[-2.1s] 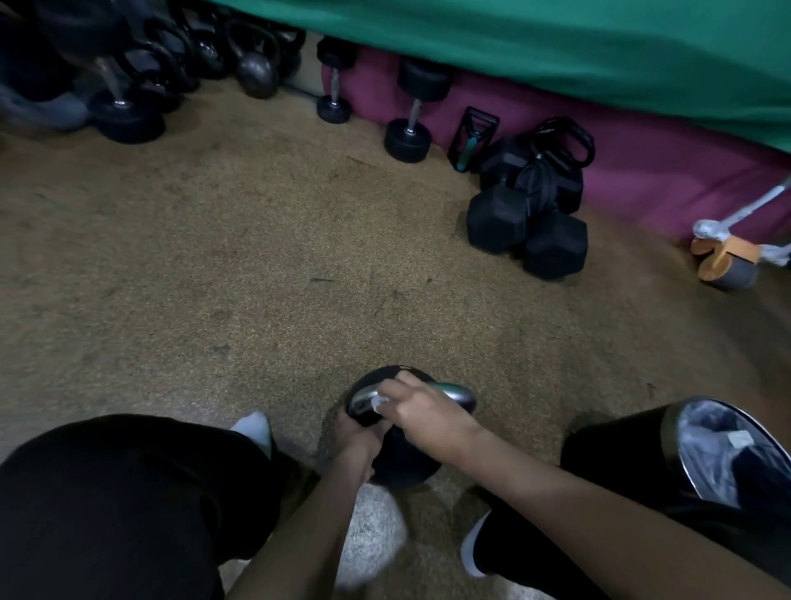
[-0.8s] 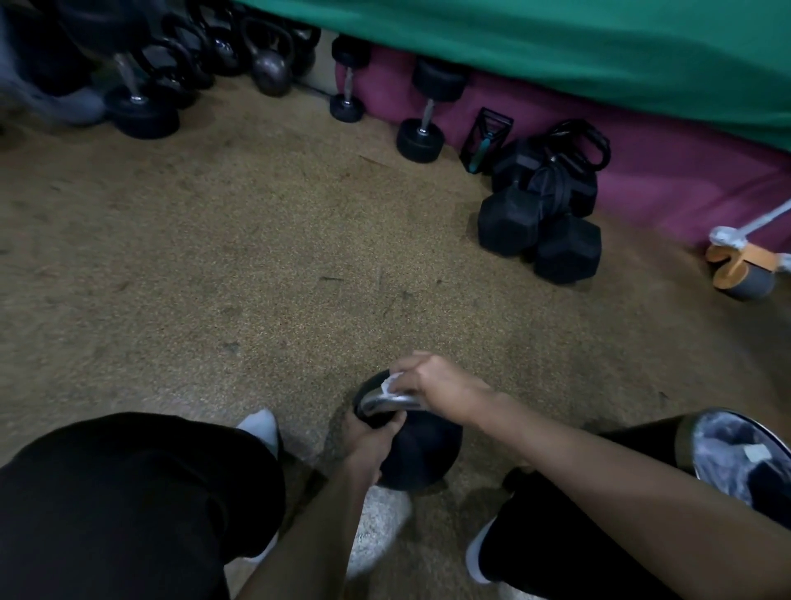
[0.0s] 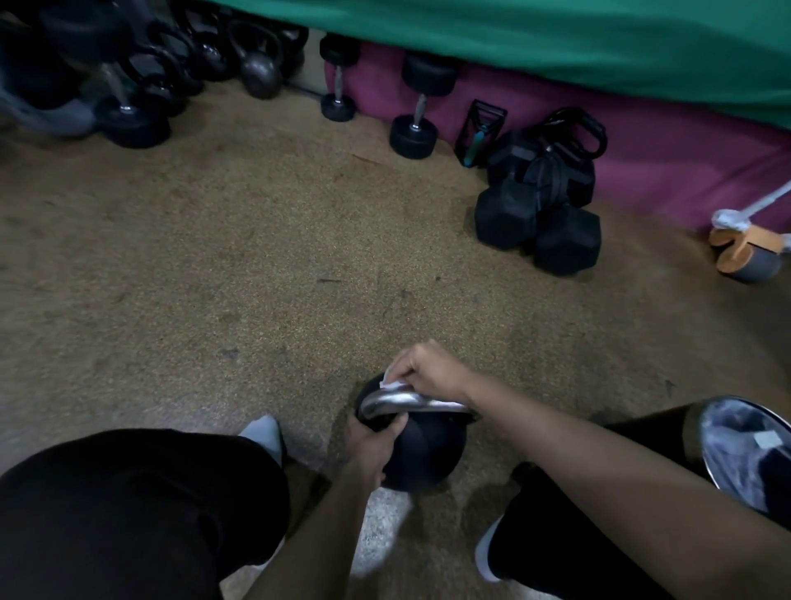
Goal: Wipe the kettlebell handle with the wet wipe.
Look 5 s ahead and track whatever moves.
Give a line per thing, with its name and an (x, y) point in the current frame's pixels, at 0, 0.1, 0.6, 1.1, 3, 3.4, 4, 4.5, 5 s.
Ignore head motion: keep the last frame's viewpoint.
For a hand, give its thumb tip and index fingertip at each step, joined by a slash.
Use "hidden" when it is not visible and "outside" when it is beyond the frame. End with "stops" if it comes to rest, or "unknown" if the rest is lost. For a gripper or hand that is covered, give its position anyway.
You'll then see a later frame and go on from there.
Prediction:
white wet wipe: (391, 381) (397, 381) (402, 384) (397, 383) hidden hidden (367, 404) stops

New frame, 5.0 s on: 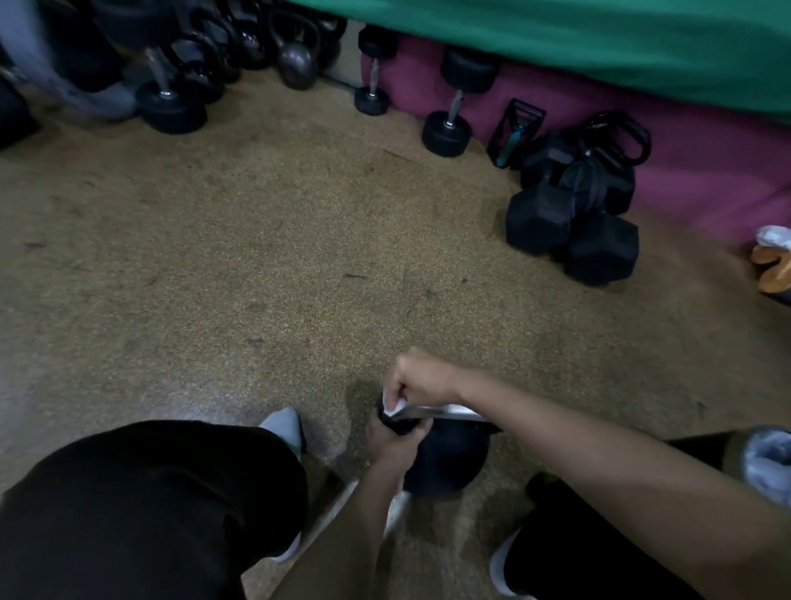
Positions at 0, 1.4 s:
right hand: (397, 406)/(390, 409) (402, 386)/(388, 395)

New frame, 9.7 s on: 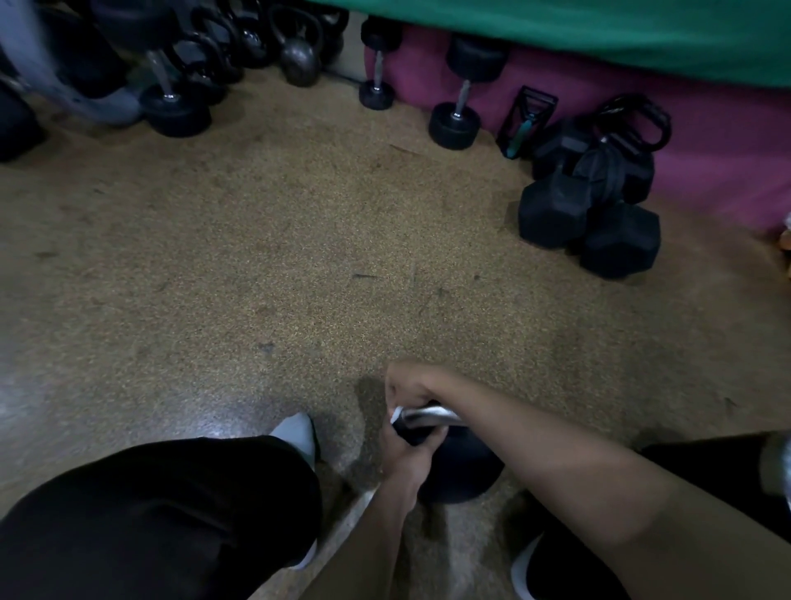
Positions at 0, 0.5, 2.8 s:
right hand: (391, 397)/(390, 389) (405, 404)/(402, 400) (402, 398)/(400, 393)

